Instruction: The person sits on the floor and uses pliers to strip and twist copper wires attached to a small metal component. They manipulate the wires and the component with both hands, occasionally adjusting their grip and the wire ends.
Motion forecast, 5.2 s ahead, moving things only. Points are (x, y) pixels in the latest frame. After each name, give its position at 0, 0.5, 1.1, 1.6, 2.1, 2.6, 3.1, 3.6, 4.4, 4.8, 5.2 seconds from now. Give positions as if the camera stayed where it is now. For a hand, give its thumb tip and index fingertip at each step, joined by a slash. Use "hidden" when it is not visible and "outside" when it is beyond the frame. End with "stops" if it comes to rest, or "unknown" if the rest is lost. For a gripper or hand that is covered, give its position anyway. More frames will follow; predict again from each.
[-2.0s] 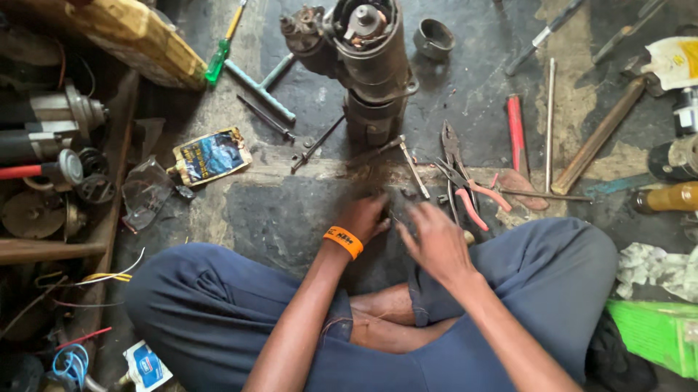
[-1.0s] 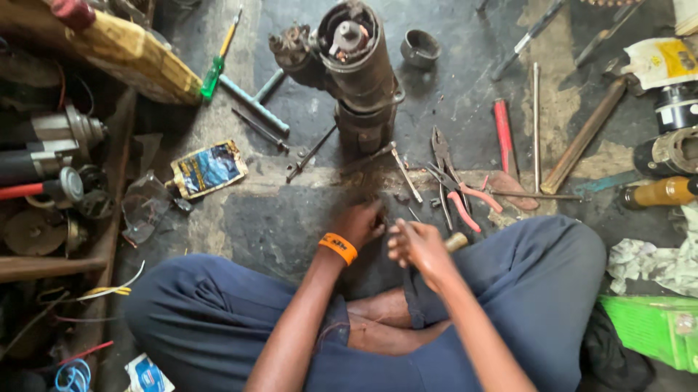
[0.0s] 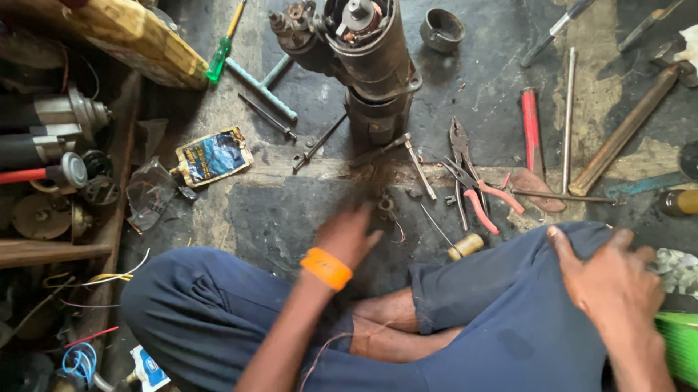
small metal brush holder plate: (385, 204) (385, 204) (385, 196) (404, 187) (396, 185) (400, 185) (401, 176) (402, 173) (401, 178) (396, 179) (397, 169)
left hand: (379, 234)/(367, 204) (249, 300)/(166, 260) (366, 200)/(363, 176) (387, 203)/(398, 188) (386, 190)/(399, 192) (392, 194)/(401, 189) (392, 194)/(398, 186) (390, 199)/(392, 187) (391, 196)/(387, 184) (386, 191)/(379, 179) (393, 184)/(379, 164)
right hand: (555, 235)/(631, 240) (413, 203)/(416, 187) (399, 190)/(394, 188) (428, 189)/(424, 182) (421, 196)/(418, 187) (423, 194)/(424, 188) (424, 193)/(428, 183) (426, 193)/(431, 182) (424, 204)/(427, 193) (419, 210)/(425, 197) (417, 198)/(419, 187)

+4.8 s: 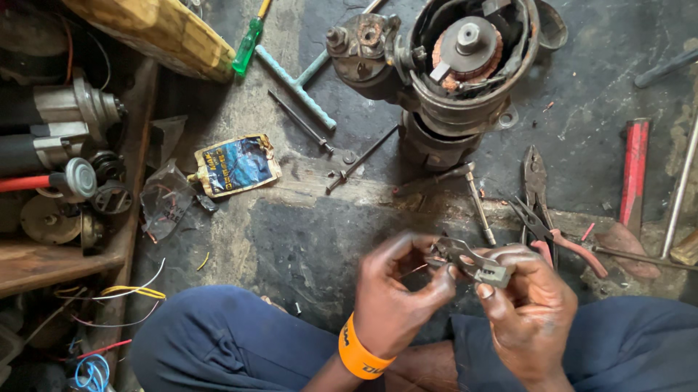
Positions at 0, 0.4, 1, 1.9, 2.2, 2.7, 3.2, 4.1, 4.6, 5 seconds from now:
small metal brush holder plate: (469, 261) (470, 243) (493, 246) (450, 226) stops
red-handled needle-nose pliers: (548, 236) (548, 236) (548, 236) (548, 236) (548, 236) (623, 274) (656, 262) outside outside outside
left hand: (451, 272)/(443, 251) (463, 264)/(445, 228) (245, 307)/(189, 284) (247, 326)/(176, 308) (307, 388)/(223, 358) (482, 363)/(458, 330) outside outside outside outside
right hand: (486, 284)/(496, 268) (486, 266)/(489, 252) (499, 268)/(495, 273) outside outside (581, 274)/(630, 246) (654, 222)/(639, 221) outside outside outside

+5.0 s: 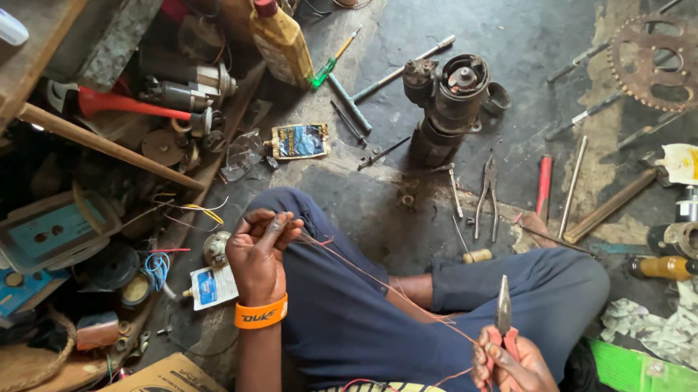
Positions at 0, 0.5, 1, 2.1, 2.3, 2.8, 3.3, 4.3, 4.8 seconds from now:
red-handled needle-nose pliers: (503, 328) (520, 337) (533, 363) (555, 382) (550, 386) (564, 388) (463, 364) (468, 329) (477, 315)
stranded copper wire with red insulation: (387, 286) (397, 290) (455, 329) (476, 315) (469, 315) (479, 350) (441, 319) (509, 360) (462, 287)
left hand: (278, 217)/(272, 212) (288, 213)/(281, 206) (407, 263)/(405, 246) (424, 221)/(431, 222) (415, 217)/(423, 218) (421, 228)/(433, 229) (413, 231)/(426, 229) (428, 242)/(442, 246) (437, 253)/(447, 261)
right hand: (496, 349)/(490, 344) (510, 359)/(502, 353) (517, 378)/(509, 377) (553, 380)/outside (545, 380)/(526, 391) (532, 373)/(529, 376) (474, 365)/(442, 354) (450, 345)/(446, 347) (454, 321)/(456, 332)

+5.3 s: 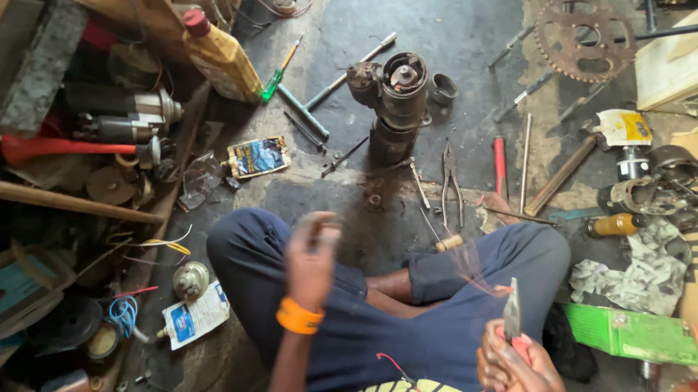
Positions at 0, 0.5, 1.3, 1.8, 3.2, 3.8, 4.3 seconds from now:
red-handled needle-nose pliers: (513, 329) (488, 344) (457, 363) (455, 318) (441, 295) (537, 283) (489, 306)
stranded copper wire with red insulation: (491, 290) (482, 312) (445, 286) (472, 294) (441, 274) (450, 326) (457, 291)
left hand: (337, 234)/(338, 224) (452, 315)/(464, 313) (420, 283)/(420, 279) (441, 298)/(440, 285) (430, 275)/(429, 290) (421, 299)/(418, 315) (410, 244)/(409, 243)

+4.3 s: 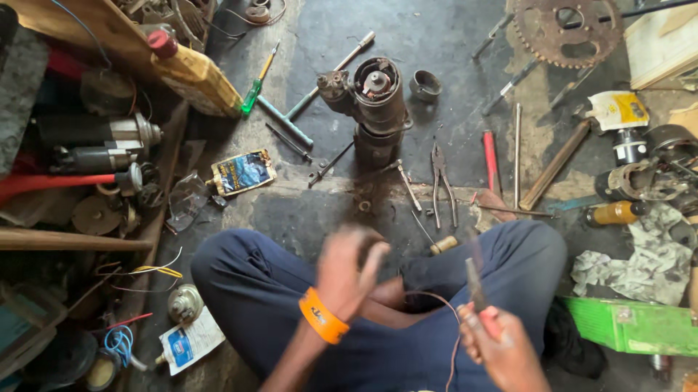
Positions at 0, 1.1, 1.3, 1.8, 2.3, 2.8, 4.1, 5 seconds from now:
red-handled needle-nose pliers: (481, 307) (402, 234) (366, 241) stops
stranded copper wire with red insulation: (442, 299) (407, 305) (373, 298) (386, 300) (428, 300) (418, 319) (424, 316) (429, 310)
left hand: (391, 253)/(391, 251) (350, 259)/(370, 254) (344, 261)/(366, 257) (361, 268)/(379, 260) (324, 265)/(321, 254) (410, 315)/(414, 315) (416, 337)/(421, 323) (324, 269)/(326, 259)
right hand: (464, 316)/(464, 325) (401, 240)/(404, 229) (364, 242)/(372, 231) (401, 310)/(395, 307) (443, 306)/(433, 302) (431, 325)/(421, 317) (441, 329)/(437, 325) (444, 334)/(435, 330)

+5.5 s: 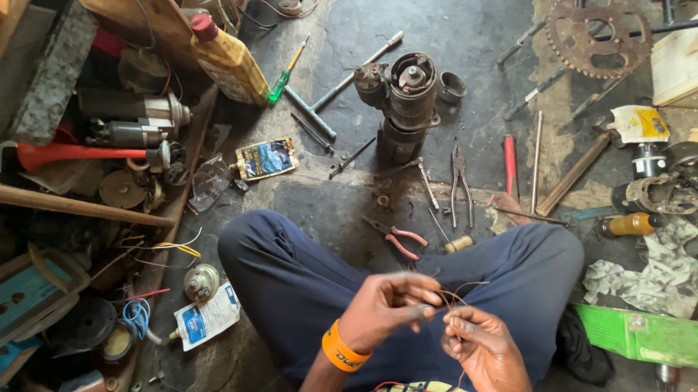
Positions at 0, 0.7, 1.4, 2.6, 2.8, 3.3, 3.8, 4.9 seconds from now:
left hand: (426, 304)/(433, 281) (431, 289)/(438, 291) (415, 276)/(427, 275) (383, 257)/(407, 256) (376, 255)/(400, 253) (362, 251)/(387, 252) (333, 246)/(353, 235) (431, 286)/(441, 281)
right hand: (461, 321)/(451, 319) (456, 321)/(446, 322) (456, 323)/(446, 324) (459, 313)/(447, 309) (456, 310)/(446, 307) (475, 307)/(465, 304) (482, 307)/(471, 306) (452, 327)/(449, 320)

